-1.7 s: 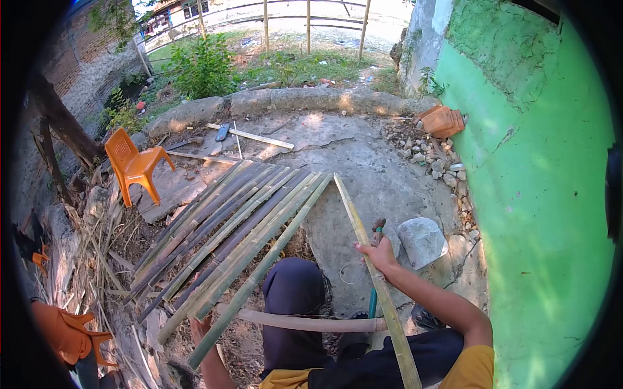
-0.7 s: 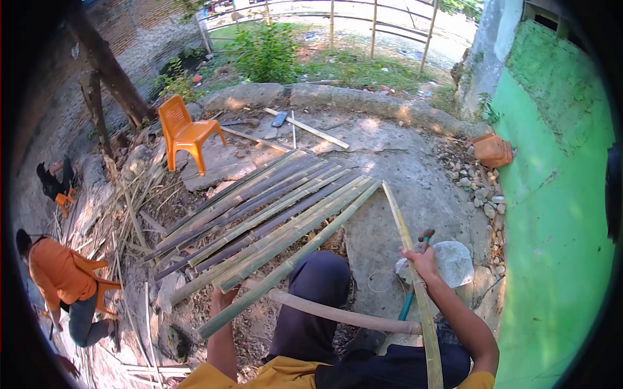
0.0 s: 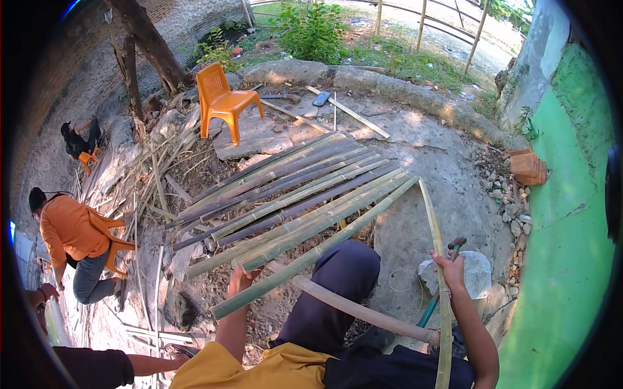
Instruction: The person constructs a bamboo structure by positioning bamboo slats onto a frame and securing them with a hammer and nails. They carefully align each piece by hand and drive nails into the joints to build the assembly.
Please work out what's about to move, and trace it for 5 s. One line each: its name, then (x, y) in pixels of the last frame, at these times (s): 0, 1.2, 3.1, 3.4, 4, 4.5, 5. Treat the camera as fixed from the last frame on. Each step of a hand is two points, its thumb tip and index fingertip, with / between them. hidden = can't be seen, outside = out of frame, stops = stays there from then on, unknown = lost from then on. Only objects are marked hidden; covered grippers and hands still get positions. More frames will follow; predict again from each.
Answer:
left hand: (251, 261)/(254, 253) (245, 259)/(256, 253) (248, 267)/(245, 255) (237, 263)/(246, 250) stops

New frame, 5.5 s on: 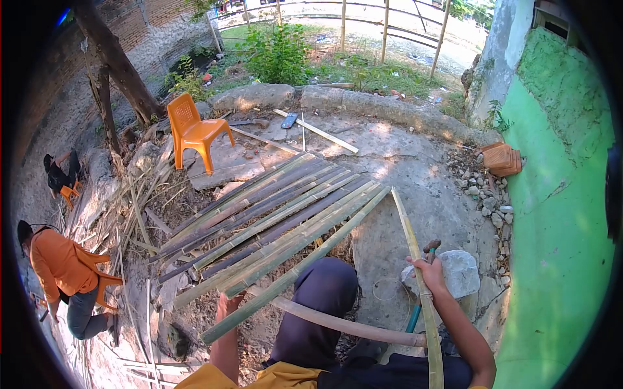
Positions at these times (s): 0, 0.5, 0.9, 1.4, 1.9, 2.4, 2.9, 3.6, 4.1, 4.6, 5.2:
hammer with teal handle: (422, 285) (423, 285) (422, 285) (422, 285) (423, 285) (423, 286) (421, 288) (424, 284) (439, 262) (444, 238) (430, 271)
yellowish bamboo slat: (422, 276) (422, 276) (422, 276) (421, 276) (422, 276) (421, 277) (417, 299) (416, 298) (437, 279) (440, 252) (413, 260)
brown bamboo crossbar pole: (273, 300) (273, 299) (272, 299) (272, 300) (271, 301) (273, 301) (292, 309) (292, 307) (312, 293) (355, 264) (319, 282)
green bamboo slat: (303, 263) (303, 263) (303, 263) (302, 264) (302, 264) (303, 264) (309, 257) (311, 255) (316, 247) (347, 229) (352, 241)
bunch of bamboo slats: (265, 219) (265, 218) (265, 219) (264, 219) (264, 219) (265, 218) (278, 217) (280, 214) (284, 208) (307, 196) (307, 209)
left hand: (235, 291)/(232, 278) (219, 290)/(230, 278) (218, 291)/(231, 279) (231, 289)/(234, 279) (235, 285)/(236, 278) (233, 290)/(232, 279) (236, 282)/(235, 279) (235, 277)/(238, 275) (243, 269)/(249, 268) (275, 240)/(282, 240) (279, 272)/(286, 274)
right hand: (414, 258)/(414, 259) (414, 258)/(412, 258) (415, 258)/(411, 258) (415, 259)/(414, 259) (415, 259)/(414, 258) (414, 259)/(412, 258) (414, 257)/(421, 257) (414, 255)/(423, 253) (428, 236)/(440, 230) (431, 216)/(438, 216) (431, 274)/(436, 271)

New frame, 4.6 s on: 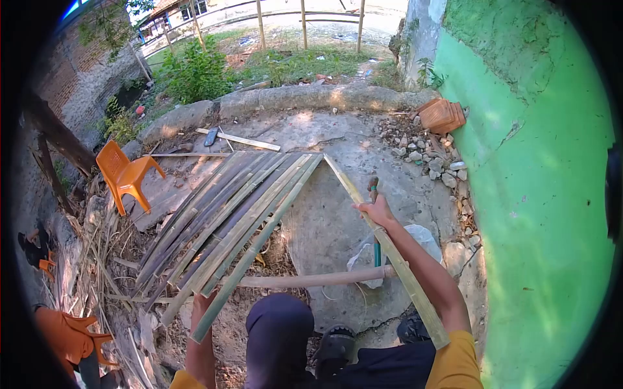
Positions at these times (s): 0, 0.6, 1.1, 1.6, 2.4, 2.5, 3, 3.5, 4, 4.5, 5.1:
hammer with teal handle: (376, 222) (375, 257) (400, 335) (394, 336) (350, 345) (353, 344) (352, 344) (345, 344) (343, 343) (366, 323) (370, 309)
yellowish bamboo slat: (381, 235) (357, 248) (357, 248) (356, 244) (334, 256) (333, 253) (333, 258) (329, 257) (327, 260) stops
brown bamboo crossbar pole: (253, 282) (247, 300) (217, 286) (217, 286) (217, 286) (217, 286) (223, 297) (228, 296) (226, 294) (229, 291) (229, 289)
green bamboo slat: (260, 240) (282, 245) (275, 245) stops
bunch of bamboo slats: (219, 216) (233, 225) stops
left hand: (202, 266)/(209, 264) (228, 291)/(235, 292) (234, 305)/(243, 313) (254, 323)/(252, 328) (246, 329)/(239, 328) (245, 327)/(237, 326) (302, 313)/(304, 302) (296, 318)/(299, 312) (296, 319)/(298, 308) (324, 318)/(311, 309) (327, 317)/(316, 315)
right hand: (353, 202)/(363, 199) (377, 260)/(382, 256) (383, 314)/(389, 311) (380, 318)/(388, 314) (337, 328)/(348, 322) (339, 327)/(349, 320) (339, 326)/(347, 320) (332, 327)/(340, 322) (330, 323)/(338, 319) (366, 296)/(375, 297) (370, 280)/(381, 281)

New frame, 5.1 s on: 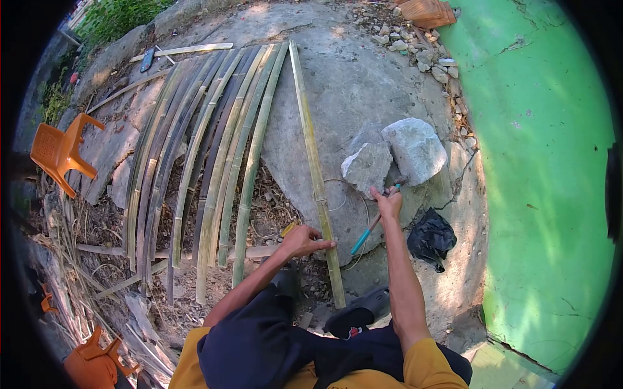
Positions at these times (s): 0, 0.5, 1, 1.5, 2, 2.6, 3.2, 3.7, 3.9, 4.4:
hammer with teal handle: (375, 221) (385, 248) (357, 250) (369, 240) (343, 253) (344, 252) (342, 251) (360, 266) (363, 269) (349, 277)
flat jagged grey stone: (367, 168) (360, 202) (327, 204) stops
left hand: (334, 243)/(317, 241) (331, 244)/(310, 235) (328, 245)/(304, 243) (326, 249)/(302, 239) (330, 253)/(306, 246) (329, 254)/(306, 246) (330, 253)/(306, 246) (331, 253)/(307, 246) (334, 250)/(310, 243) (331, 247)/(318, 237)
right hand: (370, 186)/(381, 187) (371, 223)/(383, 217) (341, 226)/(355, 218) (362, 235)/(366, 232) (340, 253)/(340, 247) (341, 251)/(342, 247) (340, 255)/(343, 251) (350, 246)/(349, 247) (351, 241)/(357, 241) (339, 247)/(352, 242)

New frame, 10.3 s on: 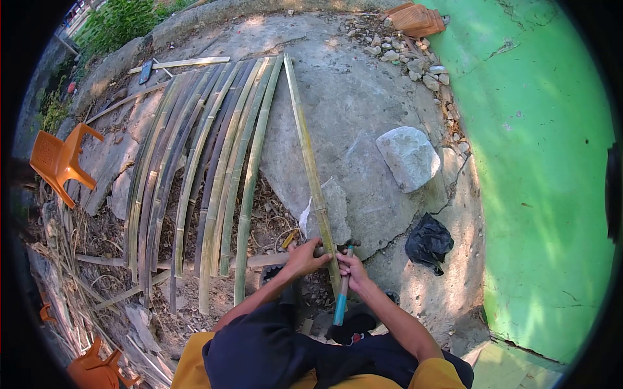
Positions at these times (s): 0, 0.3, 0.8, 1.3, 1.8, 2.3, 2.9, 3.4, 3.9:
hammer with teal handle: (345, 282) (345, 282) (345, 281) (345, 281) (345, 282) (345, 281) (344, 281) (347, 281) (388, 257)
left hand: (331, 255)/(320, 239) (330, 255)/(320, 241) (330, 255)/(319, 241) (330, 255)/(320, 241) (328, 256)/(320, 241) (325, 255)/(318, 243) (312, 259)/(315, 243) (311, 258)/(315, 244) (266, 244)/(266, 237)
right hand: (339, 251)/(344, 249) (339, 251)/(344, 249) (338, 251)/(344, 249) (339, 251)/(343, 249) (339, 251)/(343, 249) (339, 250)/(343, 249) (336, 250)/(345, 248) (340, 250)/(348, 249) (378, 234)/(383, 229)

